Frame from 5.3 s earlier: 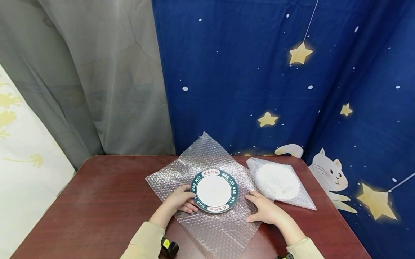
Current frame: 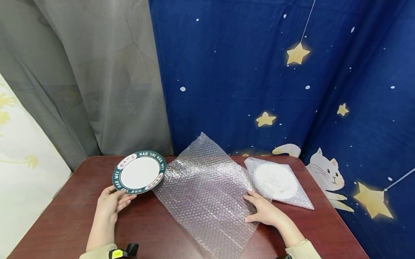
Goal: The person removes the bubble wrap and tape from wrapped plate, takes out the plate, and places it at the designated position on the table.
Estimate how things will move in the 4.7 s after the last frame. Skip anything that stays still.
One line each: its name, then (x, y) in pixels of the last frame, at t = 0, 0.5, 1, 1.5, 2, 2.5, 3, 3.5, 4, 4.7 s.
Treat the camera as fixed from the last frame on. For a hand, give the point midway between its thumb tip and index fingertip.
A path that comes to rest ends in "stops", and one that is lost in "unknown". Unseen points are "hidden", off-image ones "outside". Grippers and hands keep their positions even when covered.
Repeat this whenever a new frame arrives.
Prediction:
white plate with green lettered rim: (139, 172) (133, 173) (125, 175) (119, 177) (115, 180) (115, 182) stops
left hand: (119, 187) (112, 189) (106, 192) (101, 195) (98, 198) (99, 200) (98, 201) (92, 203) stops

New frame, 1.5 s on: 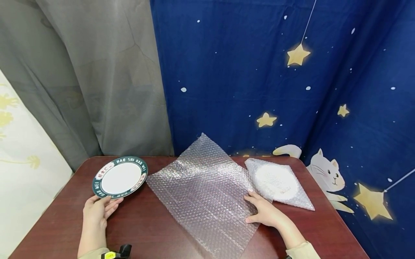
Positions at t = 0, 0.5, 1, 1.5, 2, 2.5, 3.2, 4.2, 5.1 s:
white plate with green lettered rim: (121, 178) (116, 180) (116, 183) stops
left hand: (102, 195) (99, 198) (100, 200) (99, 201) (93, 203) (92, 202) (93, 200) (114, 197) (153, 184)

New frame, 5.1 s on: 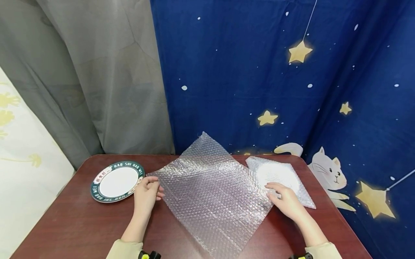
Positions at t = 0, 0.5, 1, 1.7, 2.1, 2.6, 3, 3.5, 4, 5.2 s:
left hand: (154, 181) (173, 179) (193, 182) (223, 191) (241, 197) (257, 200) (264, 201) (274, 205) (279, 205) (281, 207)
right hand: (263, 191) (280, 184) (291, 181) (296, 174) (297, 171) (297, 169) (296, 168) (294, 170) (295, 172) (297, 180)

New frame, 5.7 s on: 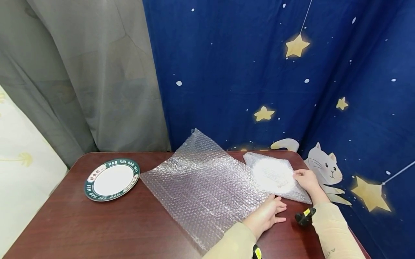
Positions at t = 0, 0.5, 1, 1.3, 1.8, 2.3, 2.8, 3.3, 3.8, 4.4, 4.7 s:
bubble-wrapped white plate: (274, 176) (276, 176) (278, 175) (281, 174) (285, 171) (287, 169) (288, 168) (283, 168) (275, 168) (264, 170) (256, 171)
left hand: (278, 202) (279, 200) (281, 198) (282, 196) (284, 192) (285, 189) (284, 187) (278, 187) (266, 185) (251, 185) (242, 186)
right hand: (293, 176) (295, 177) (298, 178) (300, 177) (304, 174) (307, 170) (308, 169) (303, 168) (297, 170) (286, 174) (278, 177)

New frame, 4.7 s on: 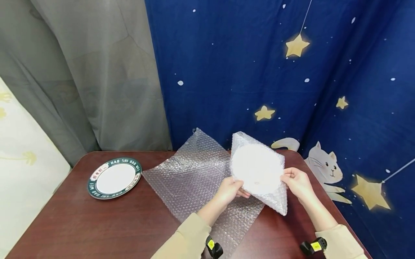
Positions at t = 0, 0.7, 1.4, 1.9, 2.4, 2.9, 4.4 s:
bubble-wrapped white plate: (257, 169) (240, 173) (227, 179) (221, 182) (217, 183) (215, 185) (215, 186)
left hand: (242, 184) (220, 186) (203, 192) (193, 195) stops
right hand: (279, 175) (260, 180) (248, 185) (241, 186) (236, 187) (234, 189) (233, 188)

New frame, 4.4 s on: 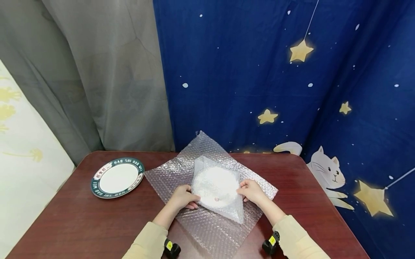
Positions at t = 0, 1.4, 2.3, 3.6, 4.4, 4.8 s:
right hand: (235, 190) (216, 178) (203, 181) (200, 188) stops

